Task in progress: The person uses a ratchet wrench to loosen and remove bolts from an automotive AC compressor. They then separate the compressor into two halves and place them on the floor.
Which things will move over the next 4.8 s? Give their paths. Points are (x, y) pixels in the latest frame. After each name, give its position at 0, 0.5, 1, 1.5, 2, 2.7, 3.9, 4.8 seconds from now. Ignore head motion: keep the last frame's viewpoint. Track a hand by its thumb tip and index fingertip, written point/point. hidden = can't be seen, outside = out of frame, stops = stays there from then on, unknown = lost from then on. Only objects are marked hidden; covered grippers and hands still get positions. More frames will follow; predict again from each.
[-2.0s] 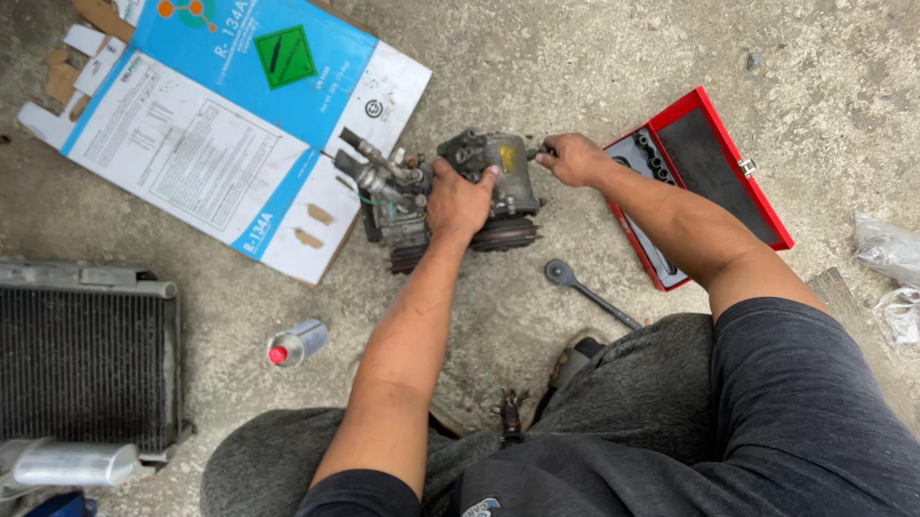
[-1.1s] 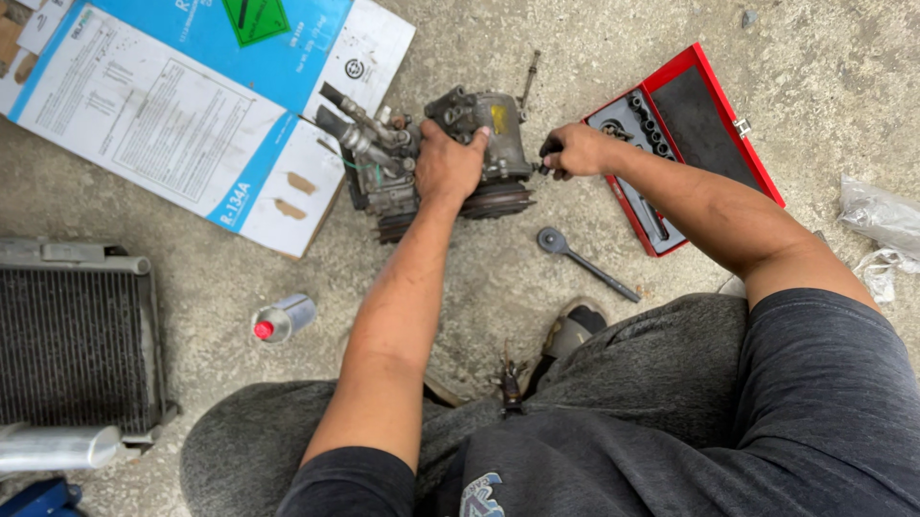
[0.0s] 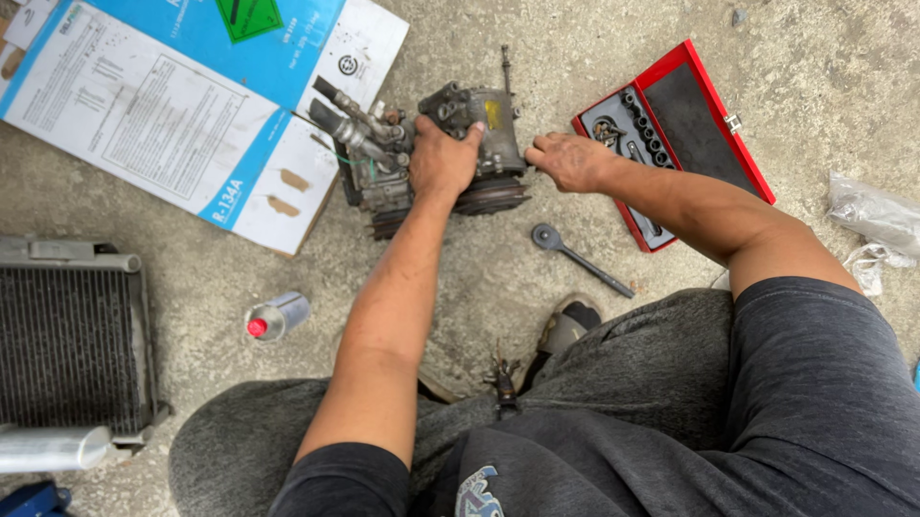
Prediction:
dark AC compressor: (482, 146) (482, 146) (481, 146) (479, 147) (481, 146) (560, 145) (502, 147) (493, 147)
long black socket: (540, 157) (539, 160) (538, 164) (541, 166) (544, 168) hidden (555, 171) (544, 171)
left hand: (481, 127)/(423, 125) (482, 127)/(423, 124) (480, 126)/(422, 123) (480, 126)/(421, 122) (484, 124)/(421, 120) (654, 217)/(626, 166) (478, 165)/(463, 160) (467, 160)/(458, 154)
right hand: (542, 170)/(534, 156) (529, 164)/(527, 152) (533, 167)/(535, 175) (533, 167)/(528, 155) (529, 160)/(531, 164) (579, 164)/(572, 175) (547, 187)/(550, 176) (540, 177)/(542, 178)

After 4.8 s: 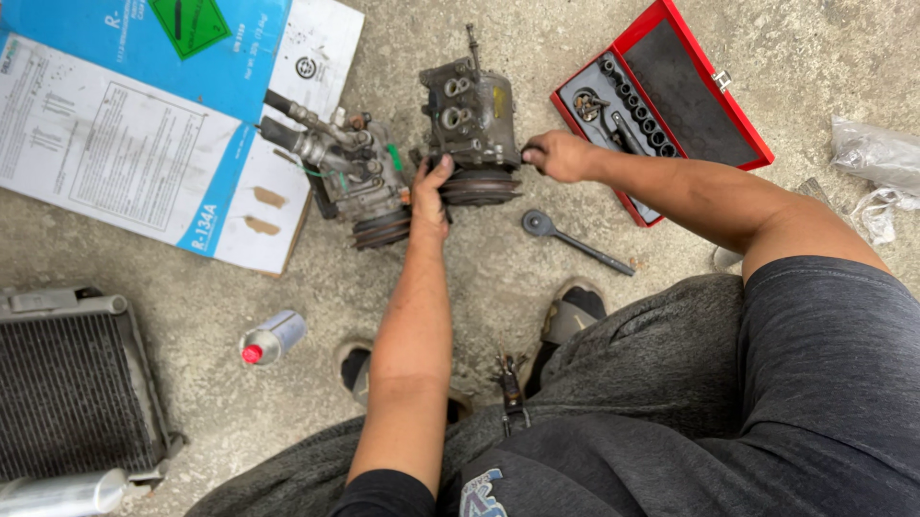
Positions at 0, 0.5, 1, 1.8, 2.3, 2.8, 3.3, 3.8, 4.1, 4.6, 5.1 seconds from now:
left hand: (447, 150)/(438, 144) (447, 152)/(432, 148) (450, 157)/(437, 148) (452, 155)/(436, 146) (459, 158)/(439, 146) (478, 142)/(440, 125) (464, 145)/(446, 127) stops
right hand: (527, 157)/(529, 157) (524, 163)/(520, 150) (524, 160)/(518, 175) (521, 159)/(521, 162) (527, 163)/(528, 172) (536, 172)/(533, 157) (524, 159)/(525, 150) (529, 158)/(526, 163) (526, 163)/(522, 146) (525, 156)/(524, 167) (526, 170)/(523, 168)

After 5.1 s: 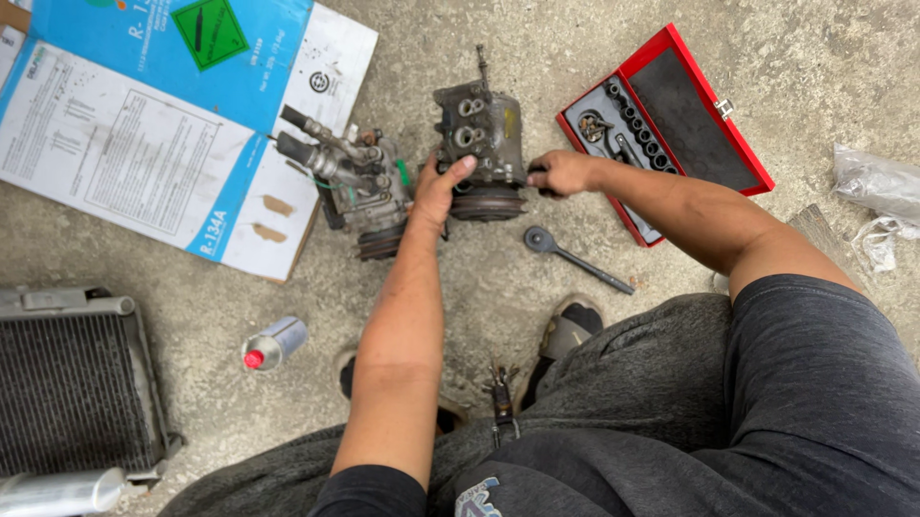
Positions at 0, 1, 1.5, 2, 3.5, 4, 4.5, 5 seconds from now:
right hand: (531, 185)/(528, 183) (537, 184)/(527, 165) (529, 185)/(525, 176) (527, 177)/(530, 184) (519, 187)/(511, 169) (518, 175)/(520, 187) (529, 188)/(517, 177) (528, 183)/(516, 169)

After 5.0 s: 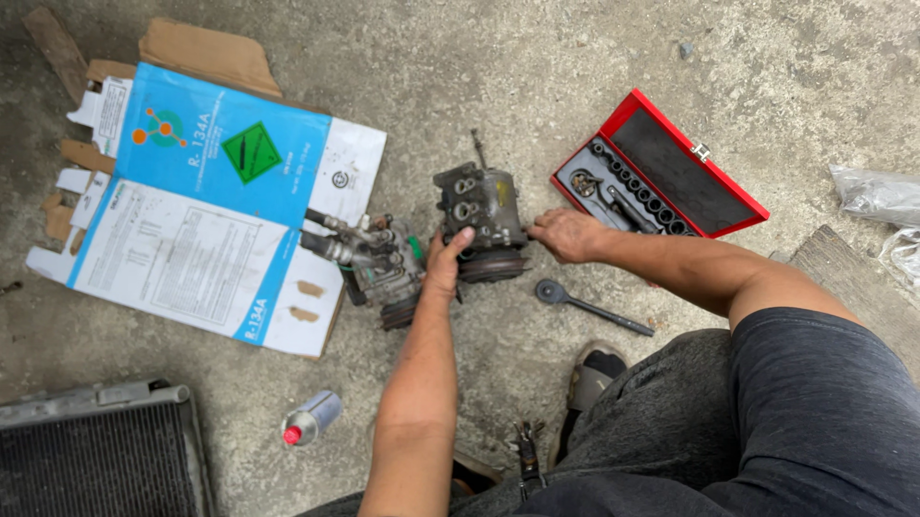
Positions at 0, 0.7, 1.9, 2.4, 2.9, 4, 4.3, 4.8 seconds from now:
dark AC compressor: (483, 221) (483, 221) (483, 222) (482, 222) (484, 221) (484, 221) (511, 219) (518, 220)
long bolt: (526, 236) hidden hidden (530, 251) (515, 151) stops
long black socket: (536, 232) (538, 230) (540, 241) (546, 255) (593, 213) (578, 232) (578, 255) (588, 204)
left hand: (469, 230)/(462, 213) (469, 231)/(461, 212) (474, 245)/(459, 224) (471, 261)/(454, 238) (470, 260)/(454, 238) (480, 250)/(457, 229) (534, 248)/(472, 218) (529, 242)/(485, 211)
right hand: (539, 240)/(526, 229) (536, 238)/(532, 238) (541, 249)/(541, 239) (543, 264)/(543, 248) (578, 227)/(584, 218) (566, 236)/(575, 232) (582, 269)/(580, 256) (580, 212)/(582, 199)

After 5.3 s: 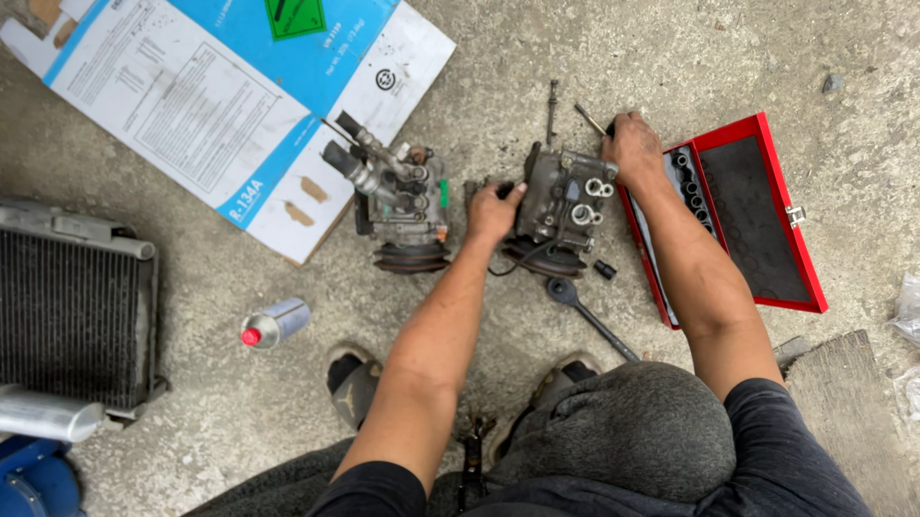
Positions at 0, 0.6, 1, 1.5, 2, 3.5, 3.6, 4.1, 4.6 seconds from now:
silver AC compressor with hose fittings: (405, 207) (405, 207) (405, 207) (405, 207) (405, 207) (375, 202) stops
long bolt: (591, 121) (646, 114) (560, 145) (484, 186) (479, 178) (450, 217) (449, 215) (454, 207) hidden
dark metal bracket: (503, 191) (515, 149) (419, 104) (341, 171) (344, 156) (341, 199) (341, 197) (348, 192) (346, 188)
long black socket: (612, 129) (666, 142) (613, 117) (538, 160) (491, 187) (477, 189) (478, 188) hidden hidden
left hand: (525, 182)/(510, 182) (517, 174)/(503, 168) (398, 143)/(382, 134) (350, 172)/(340, 182) (354, 168)/(344, 173) (354, 178)/(348, 161) (356, 179)/(347, 163) stops
right hand: (604, 141)/(618, 130) (646, 143)/(654, 145) (609, 142)/(624, 132) (493, 186)/(488, 191) (480, 183)/(491, 180) (476, 212)/(484, 206) (476, 208)/(482, 192) (466, 162)/(488, 164) (463, 162)/(474, 163)

